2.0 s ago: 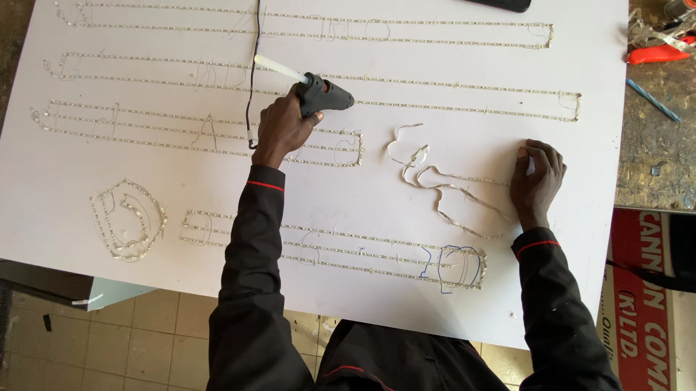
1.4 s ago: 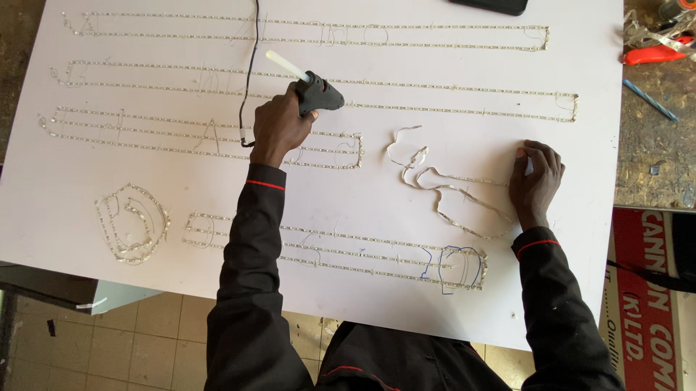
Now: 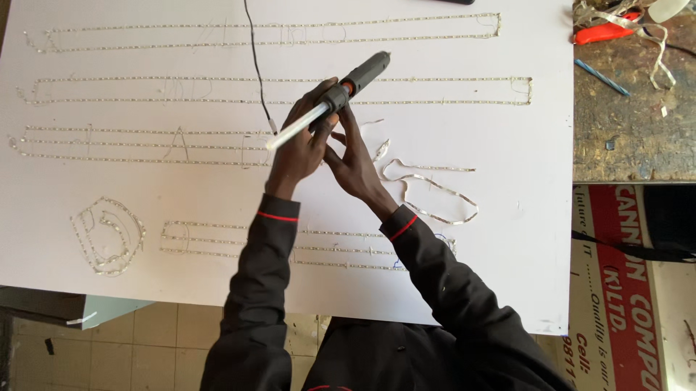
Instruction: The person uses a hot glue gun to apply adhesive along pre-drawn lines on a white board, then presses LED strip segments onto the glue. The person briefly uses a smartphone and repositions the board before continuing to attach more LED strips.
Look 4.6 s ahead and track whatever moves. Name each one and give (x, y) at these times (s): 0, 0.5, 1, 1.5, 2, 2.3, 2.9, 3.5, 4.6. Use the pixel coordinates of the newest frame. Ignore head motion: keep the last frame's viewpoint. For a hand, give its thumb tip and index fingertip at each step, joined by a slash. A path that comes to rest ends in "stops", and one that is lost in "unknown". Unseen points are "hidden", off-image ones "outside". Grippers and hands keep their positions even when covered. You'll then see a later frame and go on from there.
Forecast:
black hot glue gun: (346, 89) (332, 83) (346, 86) (346, 88) (343, 88) (323, 86) (304, 104) (314, 38) (246, 61)
left hand: (338, 119)/(333, 85) (329, 102)/(327, 87) (342, 104)/(341, 98) (342, 108)/(338, 100) (341, 104)/(336, 98) (326, 105)/(323, 103) (325, 149)/(296, 108) (199, 132)/(180, 117) (212, 128)/(190, 119)
right hand: (322, 149)/(343, 97) (325, 161)/(322, 143) (323, 164)/(319, 154) (322, 163)/(318, 153) (321, 163)/(317, 153) (319, 162)/(317, 153) (304, 152)/(311, 103) (316, 64)/(313, 35) (234, 71)/(255, 86)

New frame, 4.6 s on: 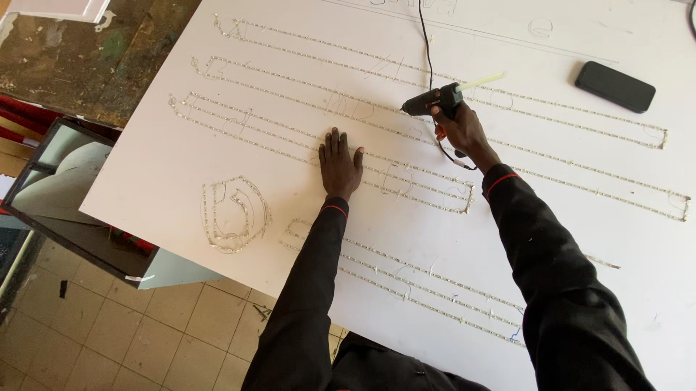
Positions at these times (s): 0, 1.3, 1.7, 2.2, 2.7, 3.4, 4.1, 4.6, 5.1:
black hot glue gun: (438, 101) (439, 90) (420, 93) (411, 78) (370, 69) (347, 69) (327, 82) (325, 84) (341, 75)
right hand: (426, 106)/(432, 123) (425, 106)/(442, 110) (409, 110)/(423, 114) (406, 96)/(425, 86) (363, 79)/(373, 81) (341, 80)/(354, 77) (323, 97)/(337, 97) (321, 98)/(339, 94) (335, 97)/(353, 84)

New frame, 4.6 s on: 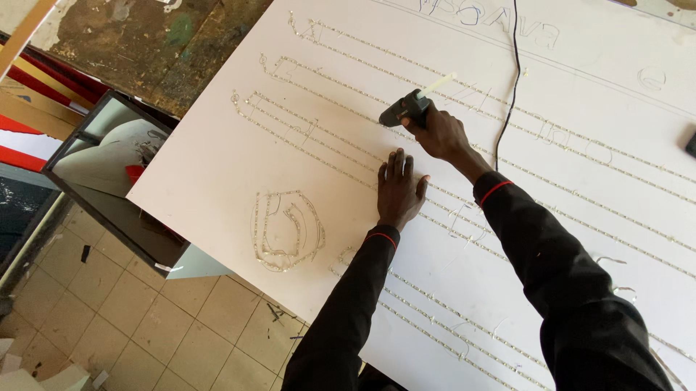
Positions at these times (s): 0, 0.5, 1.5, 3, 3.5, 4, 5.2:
black hot glue gun: (408, 109) (427, 102) (489, 113) (358, 76) (340, 64) (332, 61) (321, 63)
left hand: (432, 177)/(411, 157) (433, 176)/(413, 156) (443, 180)/(417, 156) (242, 82)/(236, 80) stops
right hand: (401, 124)/(419, 121) (417, 124)/(437, 112) (521, 143)/(508, 107) (349, 93)/(367, 98) (329, 78)/(344, 81) (321, 73)/(338, 76) (315, 84)/(323, 77)

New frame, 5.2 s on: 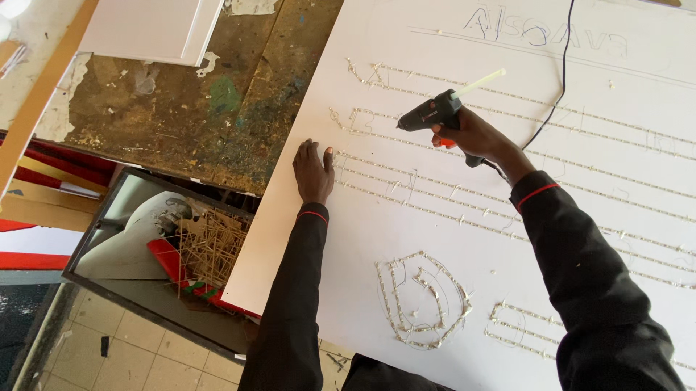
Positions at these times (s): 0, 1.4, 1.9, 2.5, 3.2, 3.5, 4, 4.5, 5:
black hot glue gun: (435, 113) (370, 109) (371, 111) (374, 112) (380, 110) (396, 105) (418, 100) (403, 97) (371, 91)
right hand: (434, 136)/(434, 125) (367, 123)/(377, 124) (366, 125)/(378, 127) (366, 123)/(379, 128) (374, 124)/(384, 131) (387, 120)/(394, 117) (414, 106)/(417, 112) (396, 105)/(405, 114) (365, 102)/(378, 107)

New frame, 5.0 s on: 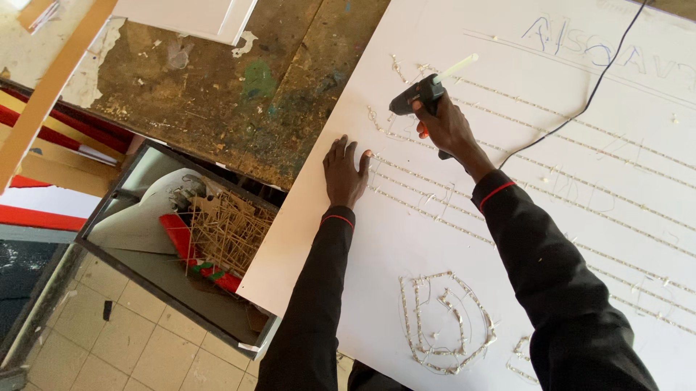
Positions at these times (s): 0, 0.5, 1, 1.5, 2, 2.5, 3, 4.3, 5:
black hot glue gun: (420, 96) (400, 97) (402, 97) (462, 95) (476, 111) (463, 109) (460, 108) (483, 115) (513, 153)
right hand: (412, 106)/(424, 113) (391, 107)/(406, 112) (391, 110)/(413, 101) (453, 109)/(468, 111) (467, 120)/(476, 126) (452, 118)/(466, 123) (449, 116)/(465, 121) (468, 135)/(480, 137) (507, 178)/(526, 173)

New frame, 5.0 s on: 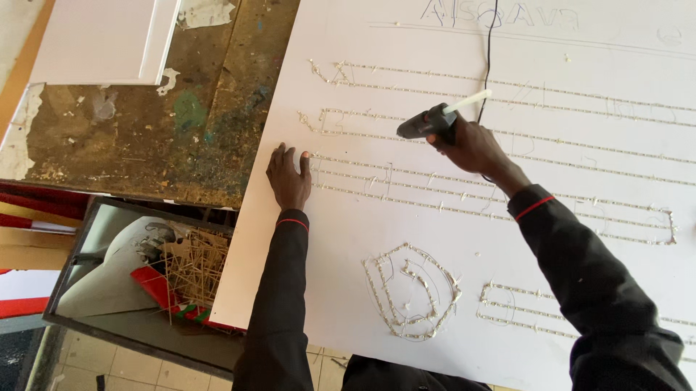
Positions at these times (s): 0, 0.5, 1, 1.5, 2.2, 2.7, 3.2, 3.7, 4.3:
black hot glue gun: (431, 123) (418, 125) (424, 122) (460, 125) (558, 111) (500, 113) (467, 117) (365, 99) (340, 97)
right hand: (431, 146)/(447, 138) (413, 142)/(431, 138) (420, 143)/(440, 137) (453, 154)/(464, 142) (569, 140)/(573, 101) (497, 135)/(502, 114) (465, 140)/(469, 118) (358, 116)/(372, 103) (328, 105)/(355, 96)

